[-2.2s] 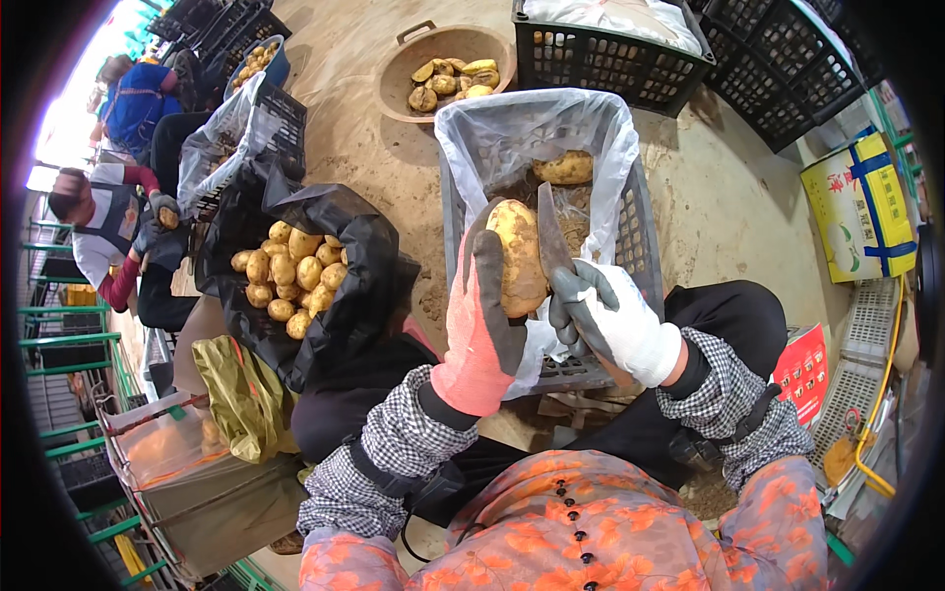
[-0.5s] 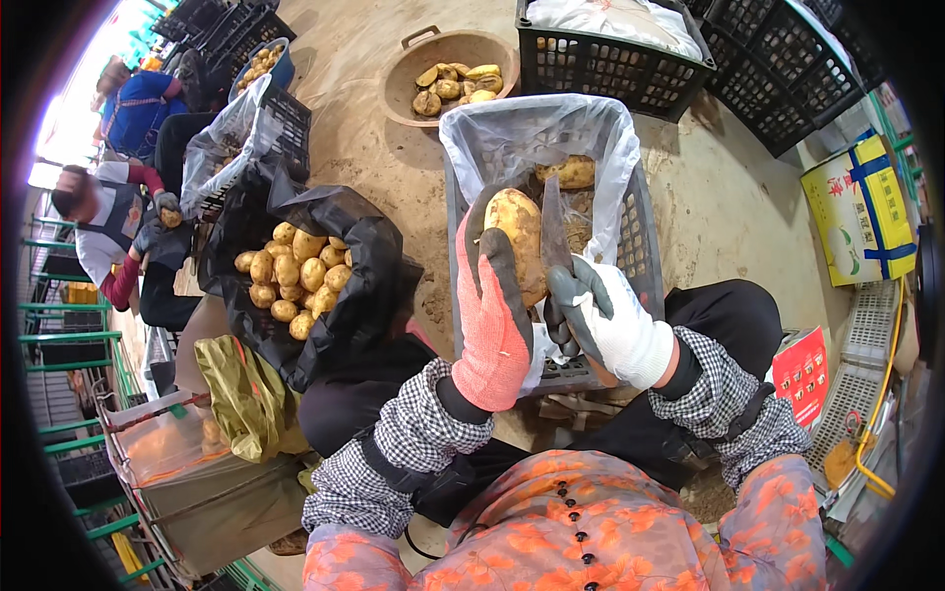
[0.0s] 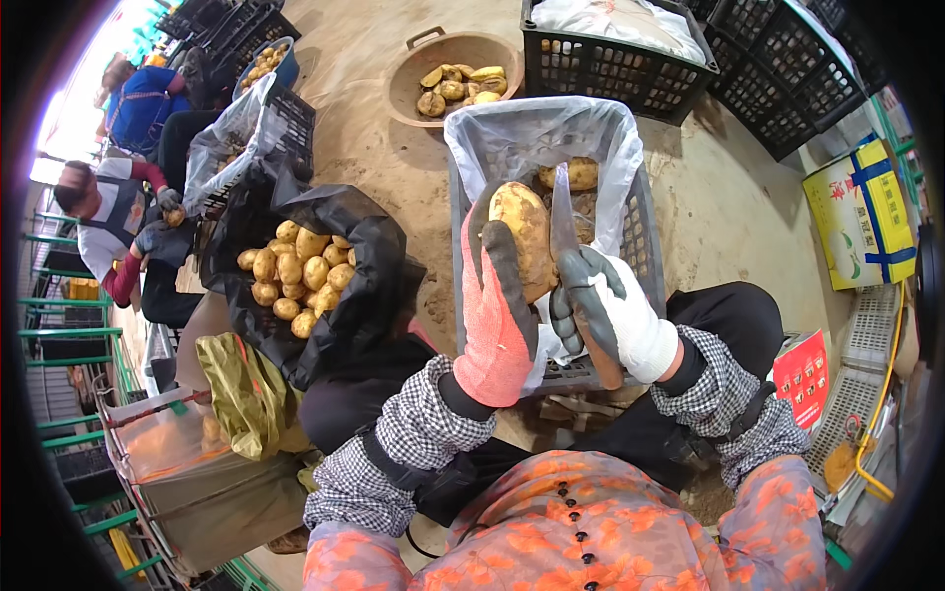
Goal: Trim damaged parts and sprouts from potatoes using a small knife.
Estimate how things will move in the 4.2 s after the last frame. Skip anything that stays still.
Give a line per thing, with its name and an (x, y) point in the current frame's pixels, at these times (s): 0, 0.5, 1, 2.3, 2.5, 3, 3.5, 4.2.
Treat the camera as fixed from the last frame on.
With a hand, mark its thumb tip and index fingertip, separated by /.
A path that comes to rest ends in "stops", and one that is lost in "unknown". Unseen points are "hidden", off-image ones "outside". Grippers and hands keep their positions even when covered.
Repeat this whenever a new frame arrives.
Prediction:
small knife with wooden handle: (571, 266) (553, 270) (590, 257) (567, 271) (587, 253) (600, 255) (564, 274) (628, 311)
oval yellow potato: (521, 241) (520, 245) (532, 232) (537, 282) (547, 277) (547, 281) (535, 295) (510, 287)
left hand: (521, 251)/(504, 202) (525, 257)/(509, 204) (539, 262)/(519, 202) (512, 253)/(535, 237) (527, 259)/(544, 234) (539, 269)/(546, 237) (515, 267)/(545, 251) (500, 293)/(503, 265)
right hand: (556, 283)/(544, 285) (553, 304)/(544, 275) (587, 240)/(578, 293) (570, 276)/(571, 304) (580, 252)/(575, 286) (601, 237)/(591, 282) (566, 294)/(571, 309) (632, 269)/(615, 290)

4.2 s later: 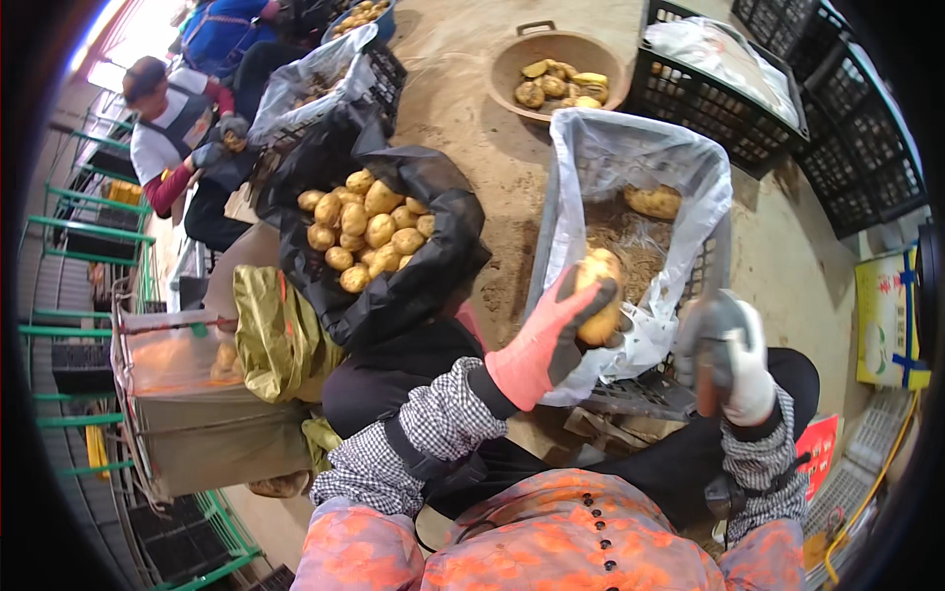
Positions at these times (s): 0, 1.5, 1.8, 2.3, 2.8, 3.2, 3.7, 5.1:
small knife with wooden handle: (704, 347) (822, 332) (705, 288) (650, 268) (685, 268) (674, 266) (676, 282) (680, 273)
roundish muddy potato: hidden (655, 249) (668, 267) (625, 259) (651, 263) (648, 263) (645, 279) (655, 277)
left hand: (588, 299)/(593, 272) (653, 257)/(651, 227) (661, 298)/(659, 217) (624, 293)/(622, 212) (650, 304)/(645, 219) (633, 305)/(637, 222) (638, 257)/(652, 246) (654, 304)/(660, 233)
right hand: (720, 310)/(696, 325) (846, 308)/(799, 343) (711, 285)/(687, 312) (651, 276)/(643, 286) (691, 266)/(668, 300) (671, 272)/(659, 306) (681, 281)/(665, 323) (680, 276)/(663, 303)

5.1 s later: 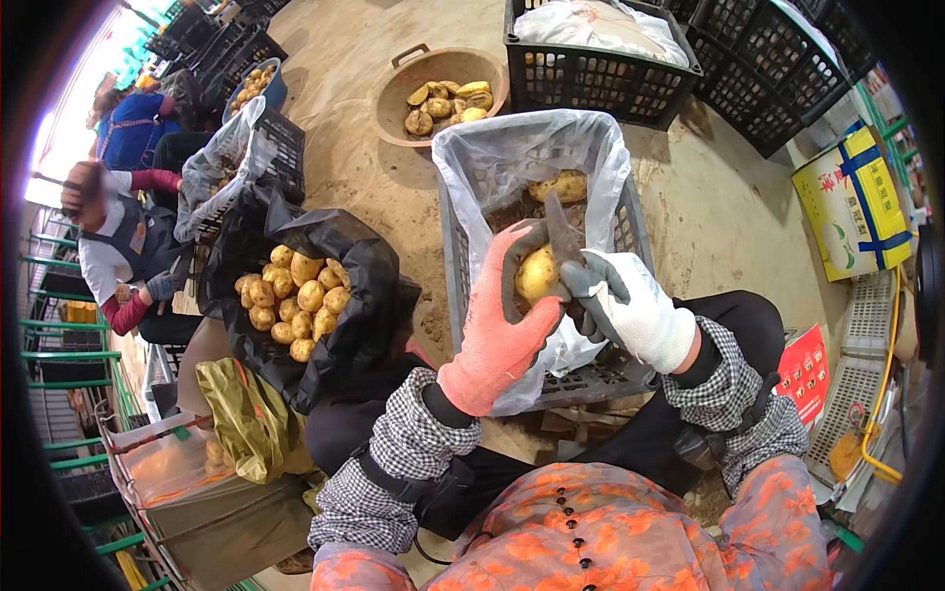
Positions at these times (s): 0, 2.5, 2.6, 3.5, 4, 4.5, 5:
small knife with wooden handle: (570, 262) (594, 266) (594, 267) (555, 285) (761, 290) (783, 286) (739, 237)
roundish muddy potato: (539, 276) (561, 275) (560, 275) (527, 278) (353, 269) (448, 242) (452, 255)
left hand: (553, 300)/(539, 230) (565, 318)/(548, 243) (562, 317)/(541, 242) (509, 267)/(516, 234) (355, 259)/(365, 245) (411, 233)/(442, 220) (426, 249)/(439, 242)
right hand: (566, 267)/(566, 295) (596, 235)/(570, 246) (595, 233)/(572, 247) (558, 306)/(558, 293) (799, 217)/(768, 259) (820, 223)/(793, 267) (753, 191)/(731, 217)

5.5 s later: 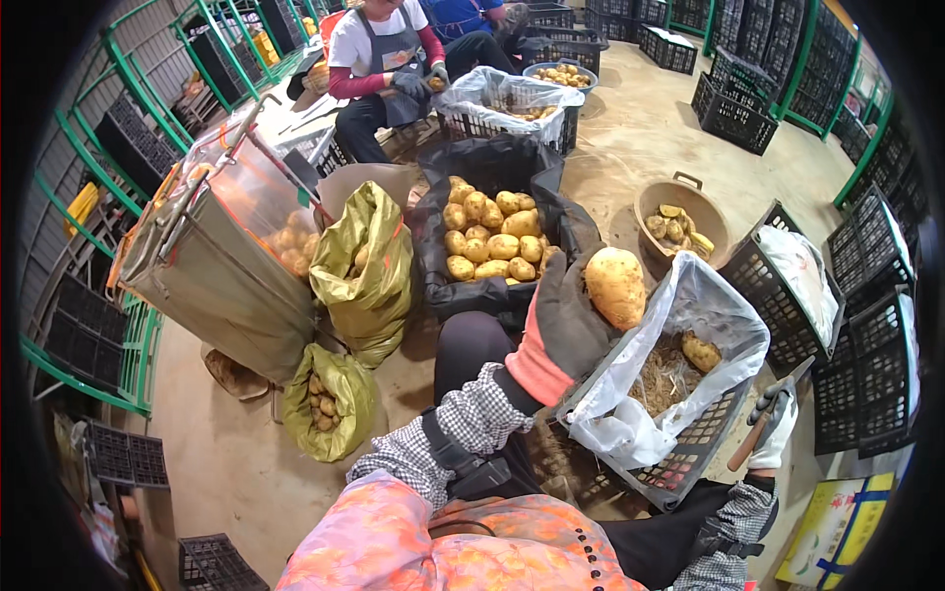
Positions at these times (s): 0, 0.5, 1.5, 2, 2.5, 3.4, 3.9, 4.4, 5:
small knife with wooden handle: (769, 412) (761, 408) (814, 495) (819, 488) (822, 480) (728, 361) (713, 368) (690, 386) (697, 376)
roundish muddy potato: (614, 287) (435, 238) hidden hidden hidden hidden hidden hidden hidden
large oblong potato: (700, 350) (700, 350) (700, 350) (700, 350) (699, 365) (721, 343) (711, 340) stops
left hand: (551, 257)/(615, 252) (402, 227)/(426, 208) (679, 374)/(684, 349) (665, 388)/(673, 366) (680, 380)/(685, 357) (683, 310)/(712, 336) (672, 318)/(700, 336) (670, 324)/(693, 343) (680, 317)/(690, 338)
right hand: (787, 386)/(772, 396) (777, 377)/(765, 384) (844, 476)/(834, 485) (845, 473)/(837, 475) (848, 468)/(841, 463) (740, 381)/(714, 401) (709, 383)/(690, 391) (686, 407)/(687, 399) (707, 382)/(684, 409)

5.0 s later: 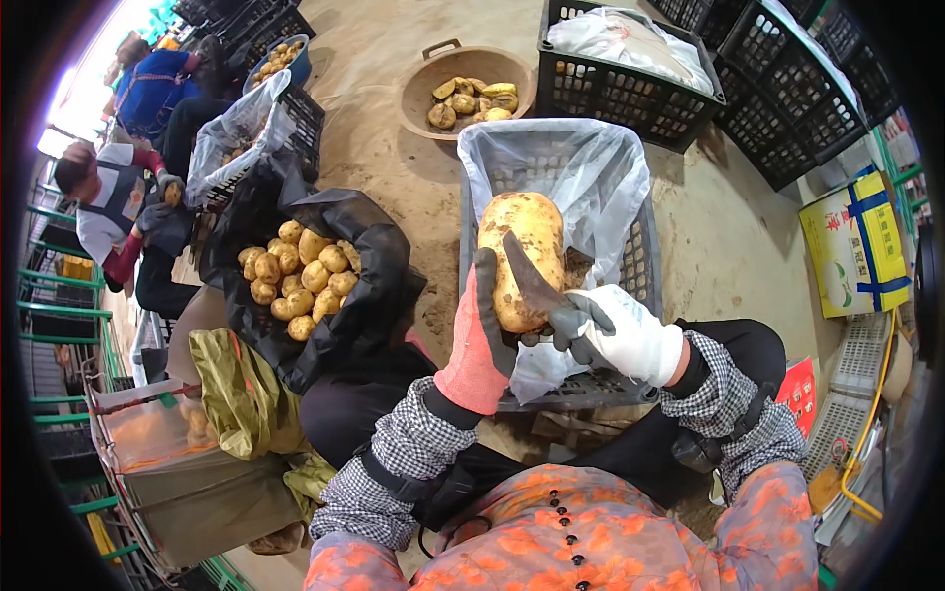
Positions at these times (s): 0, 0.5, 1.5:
small knife with wooden handle: (549, 298) (532, 327) (574, 275)
large oblong potato: (521, 260) (544, 248) (585, 207)
right hand: (562, 307)/(565, 339) (559, 352)/(556, 329) (573, 295)/(568, 292)

